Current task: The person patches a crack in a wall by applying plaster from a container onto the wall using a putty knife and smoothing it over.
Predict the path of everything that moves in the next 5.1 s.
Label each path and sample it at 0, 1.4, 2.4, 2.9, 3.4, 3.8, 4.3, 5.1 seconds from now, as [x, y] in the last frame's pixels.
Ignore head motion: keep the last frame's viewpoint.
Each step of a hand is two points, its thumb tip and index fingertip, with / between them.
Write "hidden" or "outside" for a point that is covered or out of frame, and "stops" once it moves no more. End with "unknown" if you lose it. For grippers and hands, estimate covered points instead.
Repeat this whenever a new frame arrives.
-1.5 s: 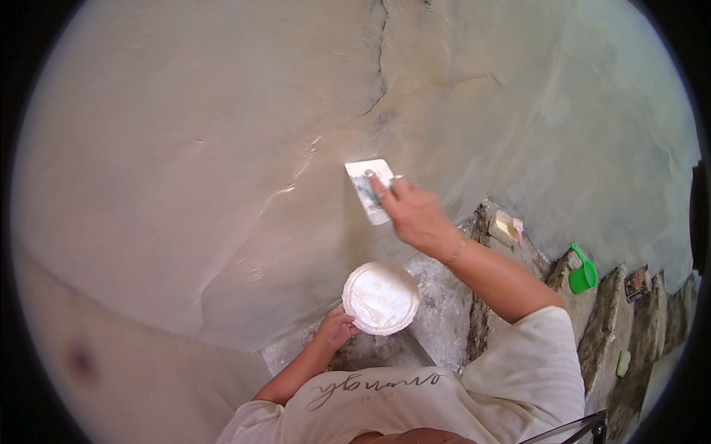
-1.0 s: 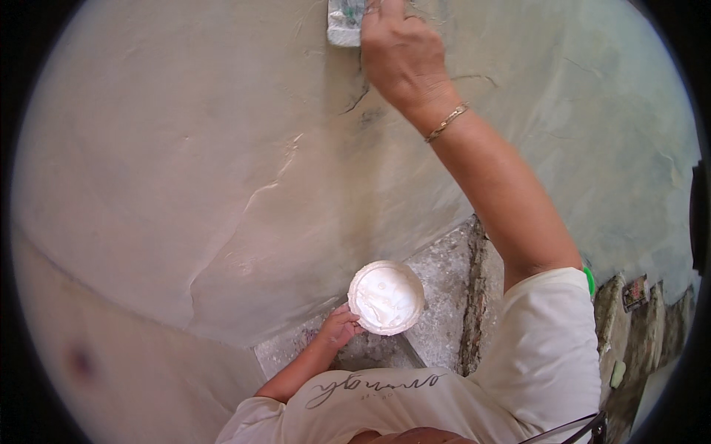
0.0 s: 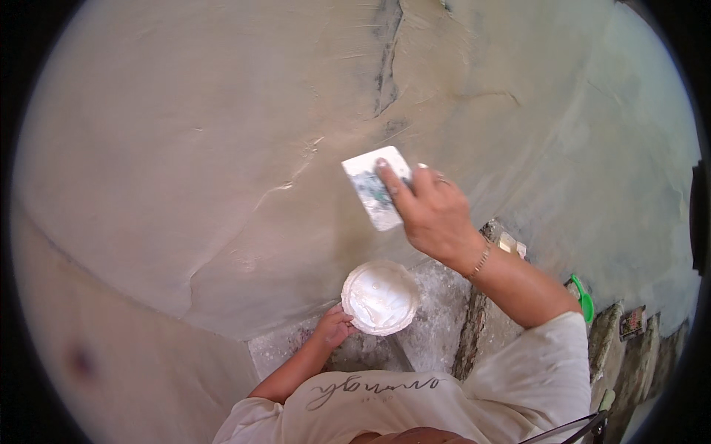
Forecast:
round white plaster lid: [380, 297] [383, 300] [382, 305] [395, 311] [394, 312] [406, 311] [416, 326] [424, 331]
flat metal putty knife: [379, 188] [353, 179] [464, 279] [399, 334] [402, 337] [413, 338] [437, 340] [478, 340]
left hand: [350, 315]/[359, 300] [352, 315]/[362, 301] [348, 319]/[356, 306] [355, 316]/[367, 306] [352, 314]/[368, 304] [365, 312]/[380, 302] [382, 300]/[399, 296] [401, 316]/[411, 303]
right hand: [412, 191]/[386, 155] [377, 193]/[365, 155] [456, 301]/[453, 299] [420, 347]/[417, 320] [444, 346]/[435, 343] [440, 338]/[435, 337] [442, 344]/[444, 332] [493, 344]/[492, 345]

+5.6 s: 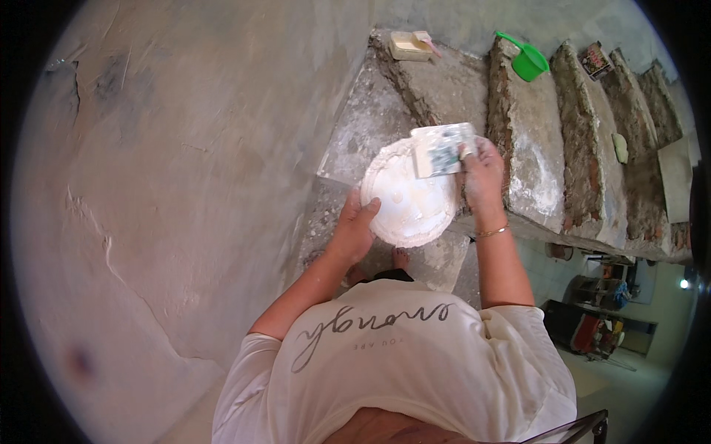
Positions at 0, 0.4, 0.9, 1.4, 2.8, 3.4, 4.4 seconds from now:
round white plaster lid: [409, 192] [409, 200] [401, 189] [398, 179] [389, 174] stops
flat metal putty knife: [443, 149] [415, 157] [441, 149] [448, 152] [395, 149] [378, 169] [399, 156]
left hand: [378, 201]/[375, 179] [382, 199]/[376, 177] [377, 199]/[371, 176] [374, 195]/[366, 169] [377, 191]/[369, 164] [372, 193]/[370, 164] [365, 193]/[363, 162]
right hand: [459, 146]/[459, 140] [440, 149]/[438, 141] [458, 144]/[455, 139] [461, 149]/[463, 144] [407, 161]/[400, 145] [401, 176]/[393, 165] [414, 158]/[411, 145]

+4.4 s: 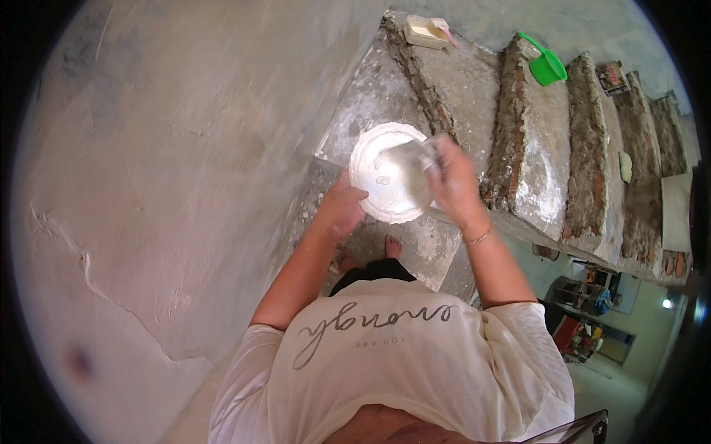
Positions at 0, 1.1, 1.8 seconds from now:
round white plaster lid: [393, 173] [386, 173] [367, 210]
flat metal putty knife: [412, 159] [400, 186] [398, 193]
left hand: [368, 193]/[369, 157] [368, 193]/[370, 160] [351, 226]/[353, 206]
right hand: [429, 163]/[428, 149] [415, 190]/[413, 179] [407, 188]/[405, 180]

